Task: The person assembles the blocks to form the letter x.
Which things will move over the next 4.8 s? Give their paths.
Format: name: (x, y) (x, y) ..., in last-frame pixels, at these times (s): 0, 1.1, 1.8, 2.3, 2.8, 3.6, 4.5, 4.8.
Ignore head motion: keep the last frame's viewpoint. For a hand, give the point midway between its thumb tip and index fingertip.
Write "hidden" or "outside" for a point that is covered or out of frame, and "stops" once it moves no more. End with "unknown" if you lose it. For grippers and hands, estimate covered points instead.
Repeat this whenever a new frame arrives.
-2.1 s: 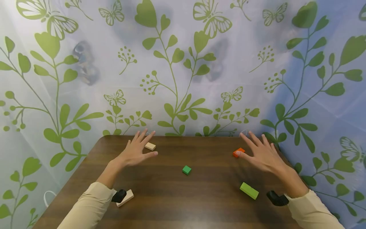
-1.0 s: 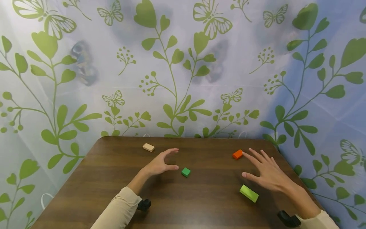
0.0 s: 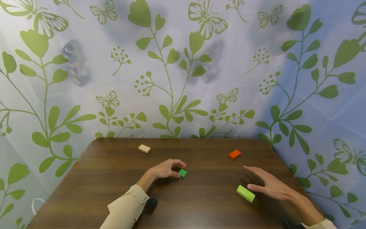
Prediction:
lime green rectangular block: (245, 193) (245, 192) (246, 188) (245, 187) (240, 184) (233, 181) (222, 179) (219, 178)
right hand: (248, 176) (249, 194) (251, 191) (250, 189) (245, 186) (238, 185) (227, 182) (223, 181)

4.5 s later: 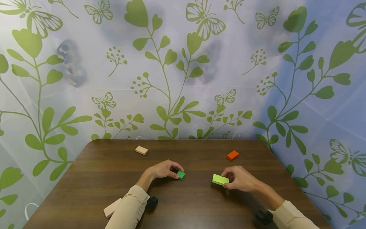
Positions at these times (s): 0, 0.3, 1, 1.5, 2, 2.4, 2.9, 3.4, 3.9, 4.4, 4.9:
lime green rectangular block: (221, 180) (217, 179) (210, 181) (206, 181) (202, 181) (199, 180) (194, 181) (192, 181) stops
right hand: (225, 184) (222, 183) (215, 184) (210, 184) (206, 184) (203, 184) (199, 185) (196, 185) stops

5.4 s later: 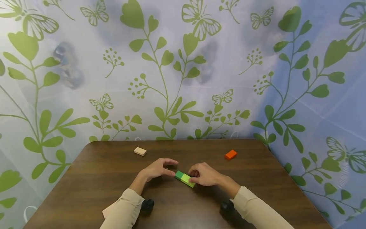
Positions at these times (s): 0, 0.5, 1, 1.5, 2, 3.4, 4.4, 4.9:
pale wooden rectangular block: (109, 210) (109, 210) (109, 210) (109, 210) (114, 209) (120, 198) (141, 192) (149, 188)
left hand: (179, 169) (161, 169) (139, 180) (125, 197) (122, 209) (127, 200) (148, 194) (155, 190)

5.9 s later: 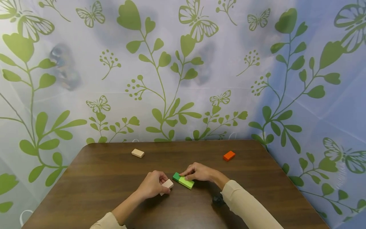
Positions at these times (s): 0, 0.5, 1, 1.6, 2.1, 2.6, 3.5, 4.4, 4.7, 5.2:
left hand: (171, 189) (173, 188) (175, 188) (176, 187) (176, 186) (176, 186) (177, 178) (180, 178) stops
right hand: (185, 178) (184, 178) (184, 178) (184, 178) (184, 178) (184, 179) (186, 175) (208, 160) (213, 155) (222, 149)

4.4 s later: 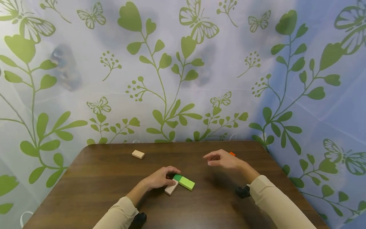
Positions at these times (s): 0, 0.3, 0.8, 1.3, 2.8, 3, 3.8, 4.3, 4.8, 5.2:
orange rectangular block: (232, 154) (232, 154) (232, 154) (232, 154) (229, 157) (230, 158) (230, 157) (226, 154) (220, 153) (214, 154)
right hand: (208, 161) (214, 156) (222, 150) (230, 148) (230, 160) (231, 160) (232, 159) (227, 156) (221, 154) (216, 156)

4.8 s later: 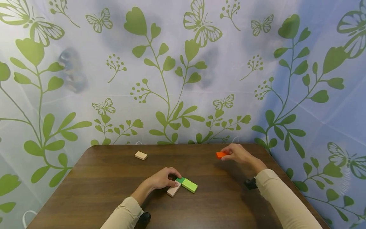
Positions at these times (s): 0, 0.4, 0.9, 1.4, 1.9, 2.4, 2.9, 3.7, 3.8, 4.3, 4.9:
orange rectangular block: (222, 155) (217, 155) (210, 158) (206, 161) (196, 167) (190, 170) (188, 172) stops
right hand: (224, 156) (218, 158) (212, 160) (208, 163) (198, 169) (192, 173) (188, 174) (187, 175) (187, 175) (187, 176) (188, 171)

